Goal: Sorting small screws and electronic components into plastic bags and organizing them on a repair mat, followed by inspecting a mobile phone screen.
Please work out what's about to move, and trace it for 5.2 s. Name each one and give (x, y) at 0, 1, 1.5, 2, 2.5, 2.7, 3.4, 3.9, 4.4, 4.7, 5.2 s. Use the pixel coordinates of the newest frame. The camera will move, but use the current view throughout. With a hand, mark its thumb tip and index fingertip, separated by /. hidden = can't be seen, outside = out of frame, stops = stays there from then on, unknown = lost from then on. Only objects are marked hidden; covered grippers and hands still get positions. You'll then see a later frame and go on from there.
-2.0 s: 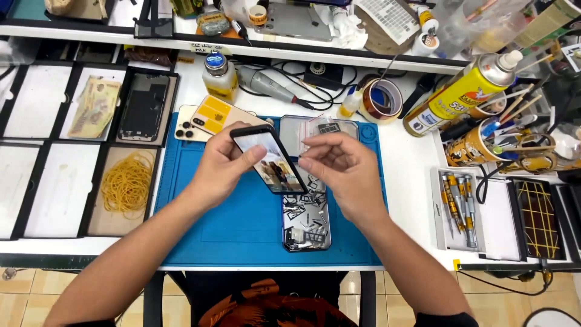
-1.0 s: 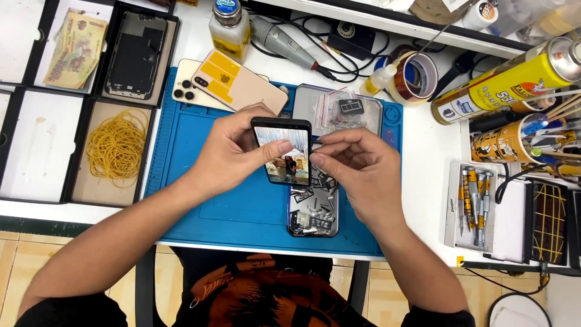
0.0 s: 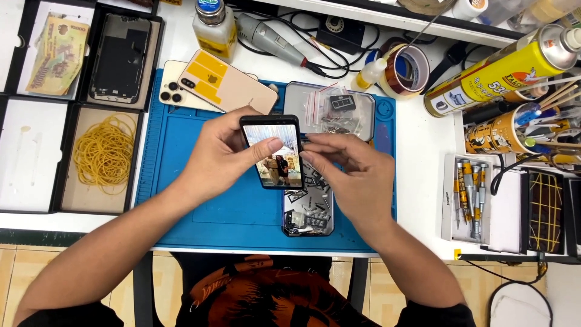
black smartphone: (274, 152) (274, 152) (242, 151) (240, 151) (244, 150) stops
left hand: (279, 140)/(279, 133) (283, 132)/(280, 129) (252, 140)/(261, 123) (248, 142)/(247, 129) (252, 142)/(255, 123) (251, 141)/(254, 125) (250, 144)/(250, 123) (251, 145)/(249, 127) (251, 148)/(251, 124) (253, 146)/(254, 121) (253, 147)/(256, 123)
right hand: (304, 156)/(309, 136) (304, 152)/(308, 133) (333, 162)/(324, 151) (319, 162)/(299, 150) (329, 166)/(301, 157) (342, 161)/(318, 151) (333, 164)/(315, 156) (313, 169)/(315, 171) (313, 173)/(317, 171) (301, 183)/(303, 184) (305, 171)/(309, 176)

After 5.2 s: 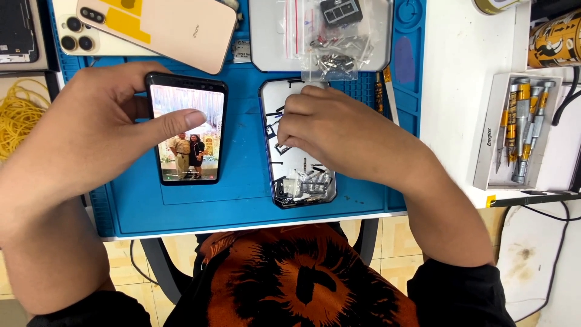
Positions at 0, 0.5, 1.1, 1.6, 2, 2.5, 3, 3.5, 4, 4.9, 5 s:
black smartphone: (188, 128) (186, 130) (232, 148) (204, 163) (201, 157) (206, 147) (219, 143) (222, 138) (222, 141) (229, 146) (229, 146)
tiny metal side button: hidden (276, 151) (271, 137) (278, 164) (280, 154) (270, 151) hidden hidden hidden hidden hidden
left hand: (197, 121)/(198, 78) (200, 120)/(209, 86) (224, 147)/(215, 119) (215, 176)/(213, 150) (204, 172)/(197, 143) (227, 172)/(207, 144) (228, 150)/(204, 139) (218, 135)/(201, 126) (216, 138)/(199, 125) (224, 147)/(207, 134) (227, 146)/(210, 133)
right hand: (285, 139)/(292, 144) (282, 151)/(288, 151) (283, 146)/(303, 117) (287, 174)/(314, 152) (292, 164)/(308, 144) (281, 165)/(295, 143) (280, 149)/(287, 132) (282, 137)/(277, 128) (285, 152)/(284, 121) (277, 146)/(286, 110) (280, 143)/(284, 109)

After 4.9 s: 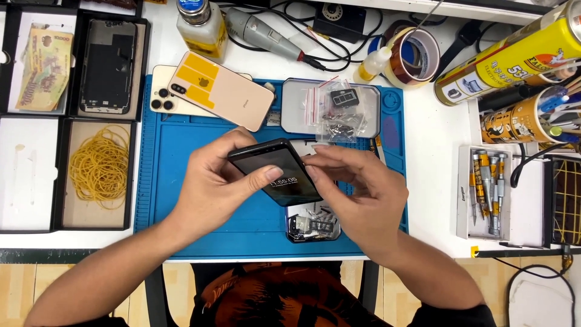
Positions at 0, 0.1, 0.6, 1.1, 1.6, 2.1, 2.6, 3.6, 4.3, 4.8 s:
black smartphone: (278, 172) (278, 172) (278, 171) (279, 171) (251, 154) (232, 166) (229, 182) (229, 183) (221, 190) (221, 191)
left hand: (275, 172)/(264, 163) (277, 171)/(265, 163) (278, 171)/(267, 163) (278, 168)/(267, 160) (254, 151)/(239, 140) (239, 160)/(231, 150) (231, 176)/(228, 140) (230, 177)/(230, 141) (226, 182)/(221, 145) (225, 184)/(222, 143)
right hand: (311, 172)/(321, 148) (313, 170)/(319, 148) (314, 168)/(317, 157) (315, 166)/(323, 152) (341, 128)/(339, 116) (353, 124)/(343, 118) (337, 230)/(343, 243) (325, 201)/(326, 206) (285, 177)/(279, 169) (290, 225)/(291, 220)

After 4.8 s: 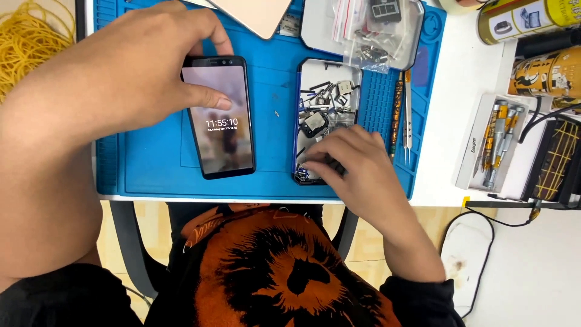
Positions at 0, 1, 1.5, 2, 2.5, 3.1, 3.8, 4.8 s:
black smartphone: (220, 117) (293, 123) (322, 81) (315, 99) (324, 120) (343, 116) (316, 107) (310, 91)
left hand: (228, 108)/(222, 47) (282, 110)/(290, 47) (313, 102)/(295, 44) (322, 122)/(300, 72) (313, 126)/(307, 99) (320, 126)/(321, 106) (322, 119)/(316, 85) (315, 107)/(301, 50)
right hand: (304, 167)/(306, 161) (394, 97)/(390, 80) (398, 97)/(394, 83) (378, 116)/(388, 96) (374, 127)/(393, 113) (367, 130)/(391, 114) (369, 119)/(391, 101) (358, 111)/(374, 92)

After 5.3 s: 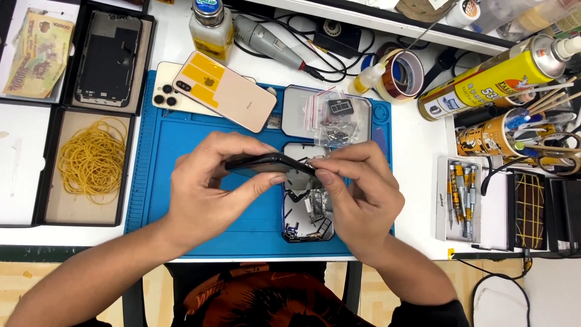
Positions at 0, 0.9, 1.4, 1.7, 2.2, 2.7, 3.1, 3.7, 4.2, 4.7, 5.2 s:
black smartphone: (276, 170) (274, 172) (285, 179) (289, 184) (291, 187) (291, 186) (291, 188) (291, 187) (277, 171) (270, 168) (266, 171)
left hand: (281, 179)/(265, 149) (278, 178)/(267, 147) (279, 179)/(263, 140) (278, 181)/(266, 146) (281, 188)/(271, 152) (283, 187)/(276, 152) (285, 187)/(275, 151) (282, 184)/(272, 148) (276, 161)/(260, 128) (277, 159)/(262, 129) (275, 161)/(262, 135)
right hand: (320, 170)/(318, 161) (309, 176)/(315, 164) (325, 178)/(313, 164) (321, 184)/(311, 172) (313, 183)/(312, 178) (314, 182)/(313, 179) (318, 174)/(313, 185) (322, 174)/(310, 181) (308, 168)/(304, 142) (297, 157)/(297, 149) (292, 157)/(289, 160)

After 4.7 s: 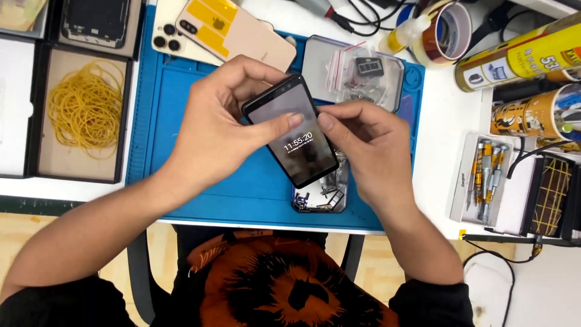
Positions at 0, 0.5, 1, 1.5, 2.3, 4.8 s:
black smartphone: (291, 131) (285, 134) (287, 129) (289, 126) (251, 112) hidden
left hand: (301, 120)/(286, 82) (296, 123)/(284, 90) (298, 120)/(288, 89) (296, 120)/(286, 85) (253, 98)/(251, 55) unknown
right hand: (322, 120)/(322, 110) (315, 119)/(310, 123) (315, 116)/(312, 119) (316, 117)/(317, 116) (311, 111)/(312, 115) (340, 195)/(342, 190)

